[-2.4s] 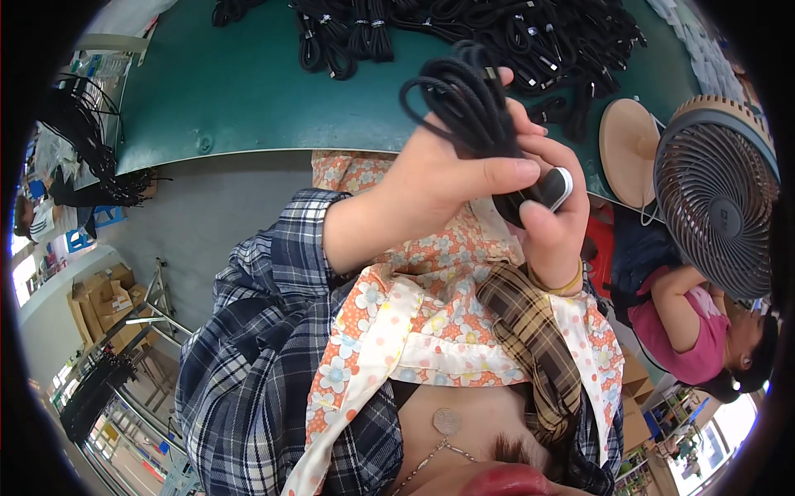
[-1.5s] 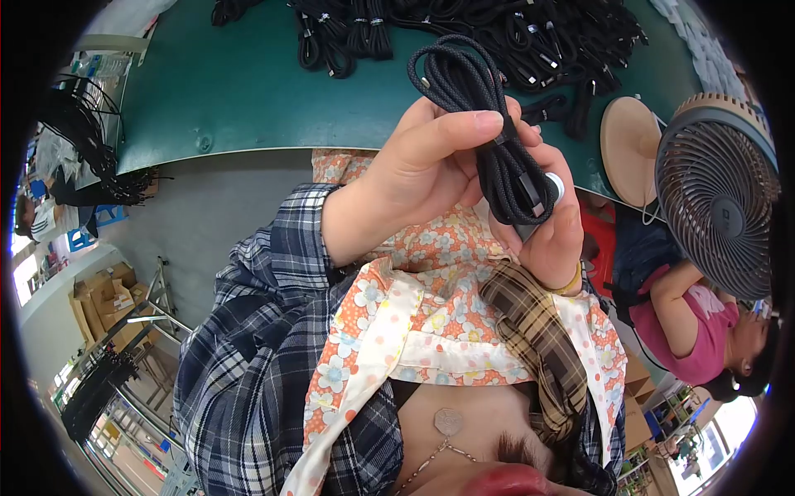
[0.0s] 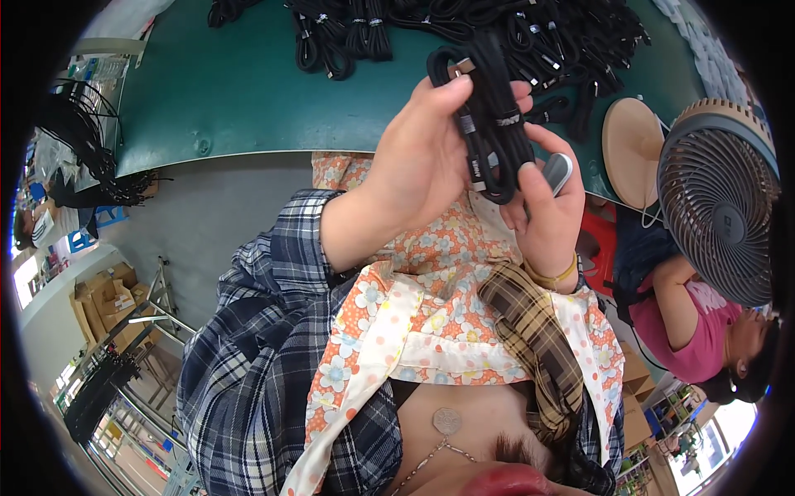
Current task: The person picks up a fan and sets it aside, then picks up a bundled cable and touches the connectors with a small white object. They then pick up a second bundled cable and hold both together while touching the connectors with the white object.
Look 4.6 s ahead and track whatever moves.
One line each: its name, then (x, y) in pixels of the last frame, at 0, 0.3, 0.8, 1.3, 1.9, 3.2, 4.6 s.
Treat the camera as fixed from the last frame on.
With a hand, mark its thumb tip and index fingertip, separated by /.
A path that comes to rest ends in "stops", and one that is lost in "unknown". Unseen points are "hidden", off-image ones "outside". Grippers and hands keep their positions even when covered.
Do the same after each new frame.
bunch of coiled black cables: (487, 118) (492, 119) (491, 106) (556, 38) hidden hidden hidden
bunch of coiled black cables: hidden hidden hidden hidden hidden (476, 126) (526, 139)
small grey and white tool: (554, 175) (556, 171) (553, 160) (560, 139) (560, 144) (509, 176) (544, 187)
left hand: (467, 82)/(499, 72) (466, 94)/(502, 63) (477, 94)/(498, 65) (557, 3)/(571, 22) outside (498, 150)/(510, 119) (536, 155)/(546, 118)
right hand: (532, 164)/(526, 126) (543, 161)/(526, 129) (535, 151)/(516, 127) (546, 128)/(535, 127) (543, 131)/(534, 130) (462, 181)/(487, 135) (493, 198)/(518, 146)

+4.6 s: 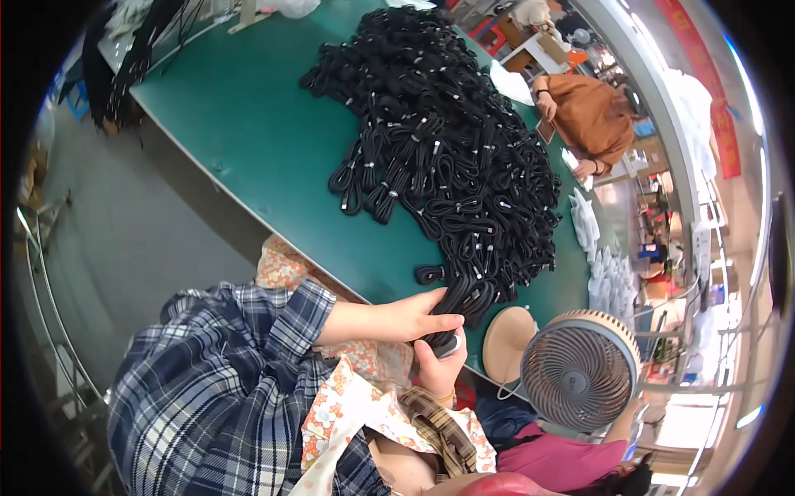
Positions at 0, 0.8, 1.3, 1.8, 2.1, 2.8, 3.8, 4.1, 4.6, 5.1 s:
bunch of coiled black cables: (452, 312) (445, 310) (448, 332) (447, 334) (439, 329) (447, 328) (443, 308) (447, 318) (449, 322) (445, 315)
small grey and white tool: (450, 345) (449, 353) (471, 391) (465, 388) (466, 374) (474, 372) (455, 351) (474, 360) (475, 366) (475, 371)
left hand: (462, 322)/(468, 303) (440, 326)/(456, 288) (451, 351)/(466, 312) (445, 354)/(464, 306) (452, 352)/(457, 304) (446, 312)/(465, 297) (457, 282)/(459, 262) (465, 308)/(471, 264) (464, 321)/(477, 271) (453, 288)/(456, 261)
right hand: (414, 343)/(440, 315) (409, 348)/(447, 316) (428, 376)/(470, 345) (433, 384)/(453, 348) (459, 372)/(439, 338) (473, 370)/(435, 341) (425, 343)/(449, 309) (452, 371)/(440, 323) (468, 385)/(438, 334) (418, 354)/(472, 328)

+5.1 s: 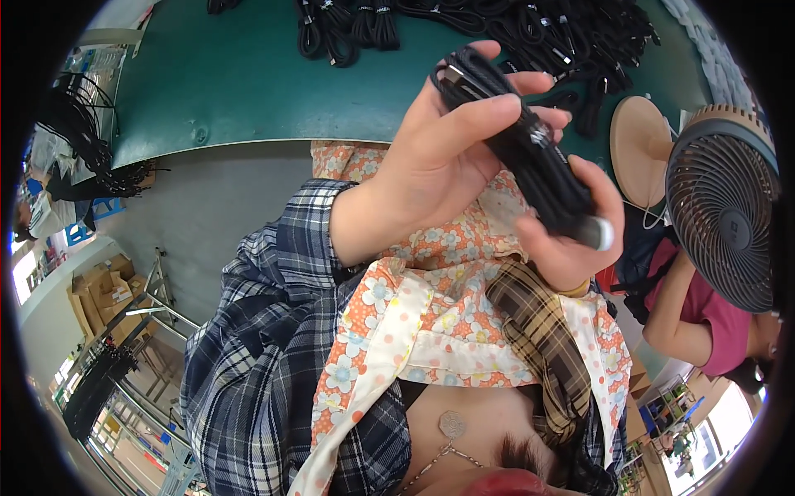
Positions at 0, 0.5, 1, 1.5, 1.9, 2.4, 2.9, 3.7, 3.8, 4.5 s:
bunch of coiled black cables: (517, 143) (534, 163) (529, 134) (505, 154) hidden hidden hidden hidden hidden hidden
bunch of coiled black cables: hidden hidden hidden hidden hidden outside outside (504, 128) (502, 132) (493, 146)
small grey and white tool: (596, 233) (612, 201) (607, 186) (548, 188) (567, 177) (561, 178) (550, 174) (610, 230) (610, 236) (585, 261)
left hand: (500, 94)/(496, 47) (526, 180)/(547, 66) (526, 115)/(535, 56) (498, 137)/(494, 124) outside outside outside (523, 111)/(550, 108) (518, 107)/(547, 100) (544, 227)/(541, 127)
right hand: (501, 217)/(575, 152) (647, 254)/(568, 186) (631, 206)/(558, 154) (560, 163)/(529, 175) (571, 159)/(545, 163) (559, 159)/(537, 164) (548, 156)/(526, 163) (575, 218)/(572, 180) (577, 225)/(575, 186) (546, 307)/(565, 209)

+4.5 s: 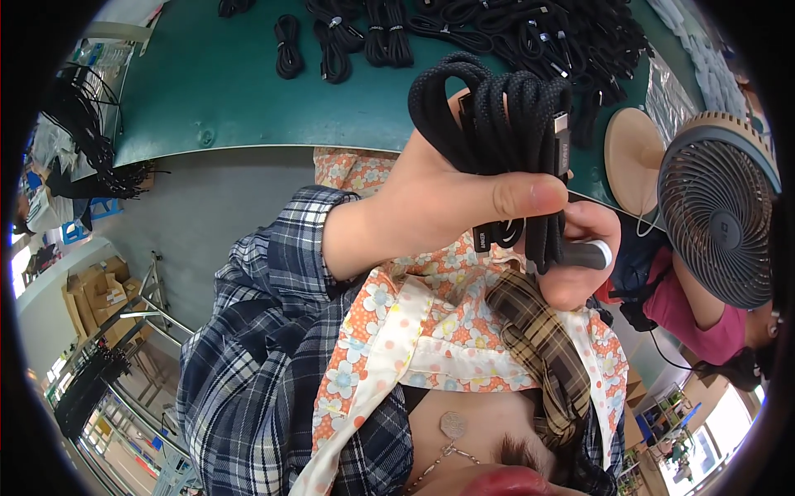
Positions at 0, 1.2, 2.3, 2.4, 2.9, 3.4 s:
bunch of coiled black cables: (507, 151) (503, 139) (517, 156) (516, 154) (515, 135) (522, 142)
small grey and white tool: (588, 255) (596, 212) (587, 216) (588, 218) (562, 252) (608, 254)
left hand: (560, 216)/(549, 135) (542, 140)/(531, 79) (541, 126)/(575, 120) (540, 113)/(574, 108) (517, 87)/(537, 69) (558, 200)/(549, 113)
right hand: (554, 298)/(569, 210) (614, 208)/(536, 185) (581, 201)/(564, 172) (565, 215)/(567, 170) (499, 229)/(539, 193) (590, 241)/(556, 212)

